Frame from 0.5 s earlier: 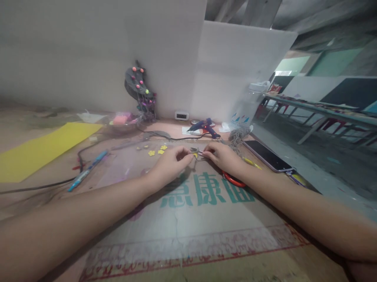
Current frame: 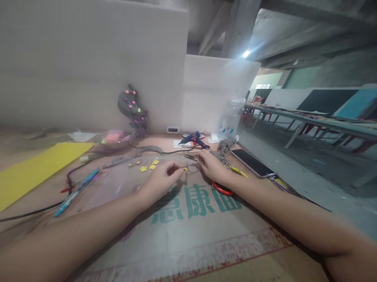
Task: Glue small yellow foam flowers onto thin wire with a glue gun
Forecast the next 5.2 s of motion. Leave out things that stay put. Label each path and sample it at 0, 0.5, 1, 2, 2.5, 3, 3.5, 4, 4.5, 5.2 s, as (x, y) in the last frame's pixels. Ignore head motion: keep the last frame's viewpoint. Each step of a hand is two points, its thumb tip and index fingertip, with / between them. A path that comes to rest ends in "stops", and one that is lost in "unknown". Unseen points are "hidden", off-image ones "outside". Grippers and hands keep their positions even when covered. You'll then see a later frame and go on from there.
yellow foam flower on thin wire: (186, 169) (184, 167) (190, 182) (191, 181) (192, 183) (180, 166) (182, 166) stops
small metal snips with pink grip: (191, 157) (206, 148) (191, 161) (190, 160) (191, 158) (213, 144) (203, 160) (203, 163) (203, 163) (195, 162)
left hand: (184, 170)/(181, 175) (183, 167)/(179, 171) (194, 181)/(185, 183) (190, 181)/(186, 185) (190, 183)/(187, 188) (178, 165)/(176, 171) (180, 166)/(178, 172) (181, 166)/(179, 170) (182, 166)/(180, 169) (183, 168)/(182, 171)
right hand: (197, 161)/(192, 158) (207, 147)/(200, 148) (194, 163)/(186, 157) (193, 163)/(186, 157) (195, 161)/(187, 155) (207, 147)/(203, 146) (198, 161)/(196, 165) (200, 165)/(193, 163) (200, 165)/(193, 164) (197, 165)/(188, 160)

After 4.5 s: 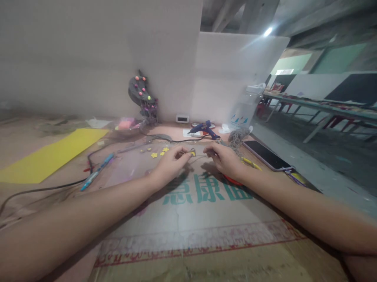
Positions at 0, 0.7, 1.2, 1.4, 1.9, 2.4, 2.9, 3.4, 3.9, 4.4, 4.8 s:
small metal snips with pink grip: (213, 152) (206, 150) (202, 153) (201, 153) (203, 152) (202, 152) (203, 152) (203, 154) (203, 154) (201, 150) (203, 149)
right hand: (210, 154)/(203, 153) (208, 153)/(199, 148) (204, 156)/(198, 151) (204, 156)/(198, 151) (207, 154)/(199, 149) (206, 155)/(199, 151) (207, 153)/(200, 151) (205, 155)/(199, 154) (205, 156)/(199, 155) (205, 152)/(197, 148) (206, 149)/(199, 147)

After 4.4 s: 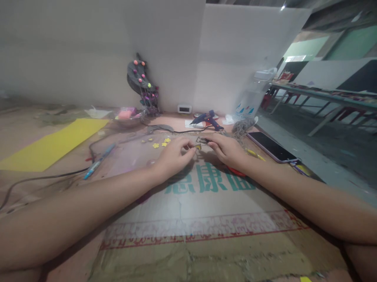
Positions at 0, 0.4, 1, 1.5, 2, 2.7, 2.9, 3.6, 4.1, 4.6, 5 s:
yellow foam flower on thin wire: (199, 146) (198, 147) (198, 145) (198, 147) (198, 149) (194, 156) (193, 158) (197, 155) (203, 154) (199, 161) (197, 161)
small metal snips with pink grip: (204, 141) (207, 140) (207, 145) (206, 146) (210, 145) (207, 153) (208, 153) (219, 141) (218, 144) (215, 147) (211, 150)
left hand: (194, 148)/(193, 153) (194, 149)/(193, 153) (193, 147)/(192, 150) (194, 150)/(193, 153) (194, 152)/(193, 155) (188, 145)/(188, 149) (186, 144)/(187, 140) (192, 156)/(196, 152) (201, 155)/(204, 145) (195, 151)/(201, 150) (201, 150)/(201, 155)
right hand: (209, 143)/(200, 138) (210, 139)/(201, 137) (210, 143)/(202, 148) (209, 145)/(202, 149) (208, 145)/(203, 142) (201, 161)/(198, 155) (202, 157)/(201, 158) (211, 141)/(210, 140) (211, 146)/(208, 144) (209, 149)/(205, 147) (207, 153)/(200, 146)

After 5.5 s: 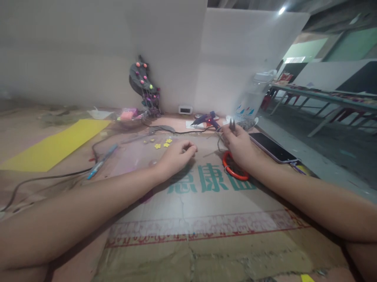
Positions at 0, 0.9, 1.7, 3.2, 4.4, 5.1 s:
yellow foam flower on thin wire: (197, 155) (193, 144) (200, 150) (205, 142) (202, 150) (199, 149)
small metal snips with pink grip: (232, 127) (221, 140) (216, 146) (215, 142) (216, 149) (217, 145)
left hand: (196, 147)/(195, 155) (192, 141)/(193, 145) (198, 148)/(200, 147) (200, 147)/(195, 161) (201, 149)/(200, 153) (197, 146)/(197, 151)
right hand: (222, 126)/(223, 132) (211, 141)/(209, 146) (205, 148)/(200, 139) (208, 142)/(210, 145) (206, 151)/(203, 153) (209, 146)/(204, 148)

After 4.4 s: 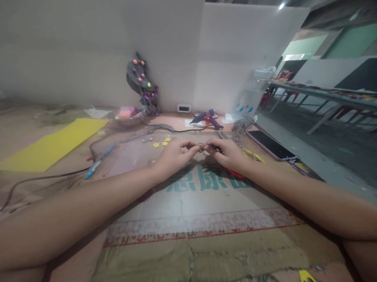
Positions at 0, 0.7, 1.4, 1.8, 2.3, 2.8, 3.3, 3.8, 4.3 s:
yellow foam flower on thin wire: (201, 148) (198, 147) (197, 147) (201, 148) (200, 146) (199, 147) (193, 143) stops
small metal snips with pink grip: (214, 147) (216, 144) (215, 147) (213, 147) (213, 146) (212, 147) (218, 135) hidden hidden
left hand: (199, 148)/(199, 152) (196, 144)/(196, 149) (196, 145)/(196, 150) (198, 147)/(199, 149) (196, 146)/(200, 147) (196, 147)/(199, 148) (192, 140)/(190, 144) stops
right hand: (205, 149)/(202, 151) (208, 144)/(203, 146) (206, 149)/(203, 149) (204, 148)/(203, 152) (203, 148)/(202, 150) (202, 150)/(201, 150) (213, 138)/(211, 127) (205, 150)/(197, 139) (209, 144)/(205, 146)

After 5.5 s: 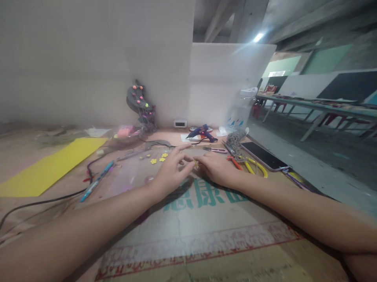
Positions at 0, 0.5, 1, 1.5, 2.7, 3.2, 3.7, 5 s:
yellow foam flower on thin wire: (196, 164) (195, 164) (191, 159) (191, 161) (192, 161) (190, 158) (187, 155) (186, 155)
dark blue glue gun: (201, 132) (201, 132) (201, 132) (201, 132) (201, 132) (198, 131) (205, 114) (222, 154)
left hand: (193, 161)/(194, 166) (194, 162)/(194, 166) (189, 156)/(189, 160) (190, 159)/(187, 162) (189, 159)/(187, 162) (188, 157)/(186, 159) (185, 154)/(183, 156) (184, 154)/(183, 157)
right hand: (200, 165)/(192, 162) (199, 167)/(191, 164) (201, 165)/(192, 159) (200, 165)/(192, 160) (208, 135)/(210, 129) (201, 138)/(202, 136) (204, 122)/(206, 122) (214, 159)/(211, 160)

